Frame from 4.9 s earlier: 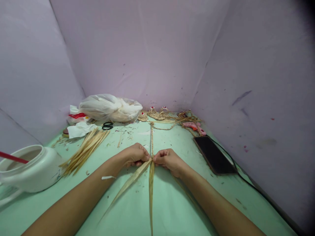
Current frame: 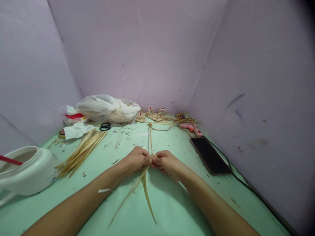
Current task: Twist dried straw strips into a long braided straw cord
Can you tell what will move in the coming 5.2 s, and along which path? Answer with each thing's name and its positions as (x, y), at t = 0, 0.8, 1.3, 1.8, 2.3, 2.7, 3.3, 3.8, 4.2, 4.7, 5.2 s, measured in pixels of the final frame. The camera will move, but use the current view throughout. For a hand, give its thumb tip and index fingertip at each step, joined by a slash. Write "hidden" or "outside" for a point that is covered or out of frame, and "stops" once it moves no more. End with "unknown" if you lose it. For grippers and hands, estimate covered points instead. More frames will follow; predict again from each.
braided straw cord with loose strip ends: (152, 155) (148, 151) (149, 156) (150, 159) (149, 162) (155, 157) (155, 150) (146, 142) (159, 156) (124, 138) (133, 122)
left hand: (150, 163)/(150, 164) (153, 171)/(151, 175) (149, 163)/(150, 166) (149, 166)/(146, 169) (149, 168)/(148, 169) (148, 169)/(149, 174) (148, 163)/(154, 165) (145, 153)/(143, 157) unknown
right hand: (152, 163)/(154, 165) (149, 158)/(152, 159) (149, 161)/(150, 163) (153, 172)/(151, 176) (159, 152)/(159, 156) (151, 122)/(154, 125) (149, 122)/(151, 126) (148, 117)/(149, 115) (171, 109)/(172, 108) (143, 124)/(139, 125) (144, 110)/(144, 111)

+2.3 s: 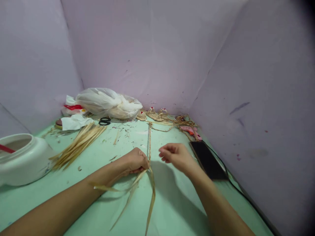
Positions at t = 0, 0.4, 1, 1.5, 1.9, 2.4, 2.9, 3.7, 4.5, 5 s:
braided straw cord with loose strip ends: (149, 161) (155, 157) (155, 150) (147, 141) (158, 156) (126, 135) (136, 119) (148, 129) (146, 129) (146, 131)
left hand: (149, 167)/(148, 169) (147, 168)/(149, 174) (148, 163)/(154, 165) (145, 152)/(144, 156) unknown
right hand: (161, 153)/(160, 156) (153, 121)/(156, 125) (151, 121)/(152, 125) (151, 116)/(151, 114) (174, 110)/(175, 109) (146, 123)/(142, 124) (149, 108)/(148, 109) (157, 114)/(157, 114) (151, 122)/(150, 123) (152, 128)/(150, 128)

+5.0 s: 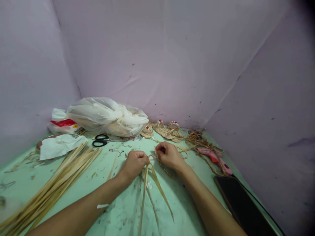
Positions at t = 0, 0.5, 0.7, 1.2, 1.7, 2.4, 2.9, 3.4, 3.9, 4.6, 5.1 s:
braided straw cord with loose strip ends: (151, 158) (151, 160) (150, 159) (165, 189) (161, 183) (162, 178) (161, 178) (162, 176) (156, 152) (154, 152) (157, 154)
left hand: (148, 161)/(146, 164) (147, 160)/(146, 164) (145, 159)/(144, 163) (153, 203)/(152, 207) (152, 198)/(150, 202) (153, 195)/(153, 197) (153, 196)/(153, 196) (152, 191)/(152, 193) (150, 162)/(151, 166) (149, 161)/(149, 161) (155, 168)/(155, 170)
right hand: (159, 152)/(156, 152) (160, 168)/(158, 166) (162, 169)/(162, 168) (170, 184)/(170, 191) (172, 175)/(172, 182) (173, 174)/(166, 177) (173, 177)/(170, 179) (170, 172)/(169, 173) (160, 143)/(162, 146) (163, 147)/(165, 147) (162, 158)/(159, 160)

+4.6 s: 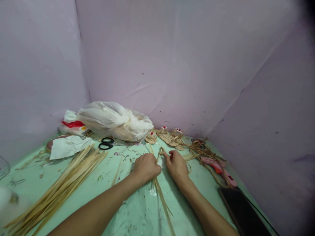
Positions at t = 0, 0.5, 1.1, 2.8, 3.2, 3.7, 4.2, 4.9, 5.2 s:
braided straw cord with loose strip ends: (158, 158) (161, 161) (161, 166) (162, 167) (162, 168) (162, 167) (162, 170) (162, 169) (165, 170)
left hand: (153, 167)/(153, 167) (159, 175)/(158, 177) (161, 174)/(154, 172) (163, 176)/(156, 174) (159, 174)/(156, 177) unknown
right hand: (166, 154)/(168, 153) (166, 164)/(163, 167) (191, 169)/(187, 166) (161, 173)/(165, 175) (161, 173)/(166, 177) (161, 176)/(165, 179) (161, 173)/(165, 179) (165, 181)/(165, 183) (171, 184)/(167, 183)

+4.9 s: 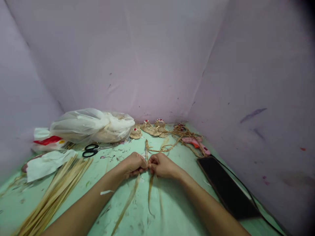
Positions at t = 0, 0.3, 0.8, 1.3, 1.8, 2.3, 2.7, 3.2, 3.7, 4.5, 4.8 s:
braided straw cord with loose strip ends: (147, 159) (149, 159) (149, 165) (146, 163) (147, 164) (146, 164) (146, 160) (145, 165) stops
left hand: (146, 168)/(144, 169) (148, 169)/(147, 171) (149, 171)/(147, 174) (144, 171)/(144, 171) (146, 171)/(144, 171) (143, 173)/(144, 176) (149, 179)/(149, 177) (143, 165)/(144, 168) (148, 175)/(146, 173) (146, 173)/(140, 172) (144, 174)/(140, 173)
right hand: (151, 168)/(151, 170) (156, 169)/(154, 169) (155, 169)/(156, 173) (147, 177)/(147, 177) (151, 166)/(148, 163) (149, 171)/(150, 173) (150, 169)/(150, 169) (146, 171)/(149, 172) (152, 172)/(150, 173) (154, 163)/(154, 164) (144, 172)/(144, 173)

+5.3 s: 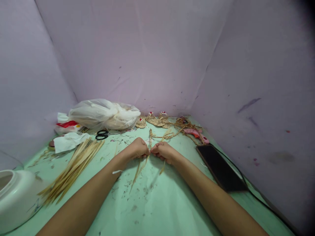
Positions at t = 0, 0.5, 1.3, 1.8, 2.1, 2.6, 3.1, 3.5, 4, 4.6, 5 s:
left hand: (147, 154)/(147, 155) (152, 159)/(152, 160) (151, 154)/(150, 155) (150, 155)/(148, 155) (148, 155)/(147, 156) (150, 154)/(146, 154) (149, 155)/(147, 155) (148, 157)/(148, 159) stops
right hand: (152, 152)/(154, 153) (154, 153)/(154, 152) (157, 155)/(154, 155) (155, 160)/(153, 160) (155, 161)/(153, 161) (159, 147)/(158, 146) (152, 153)/(153, 154) (152, 153)/(153, 154) (152, 155)/(151, 153) (154, 156)/(152, 157) (150, 163)/(150, 161)

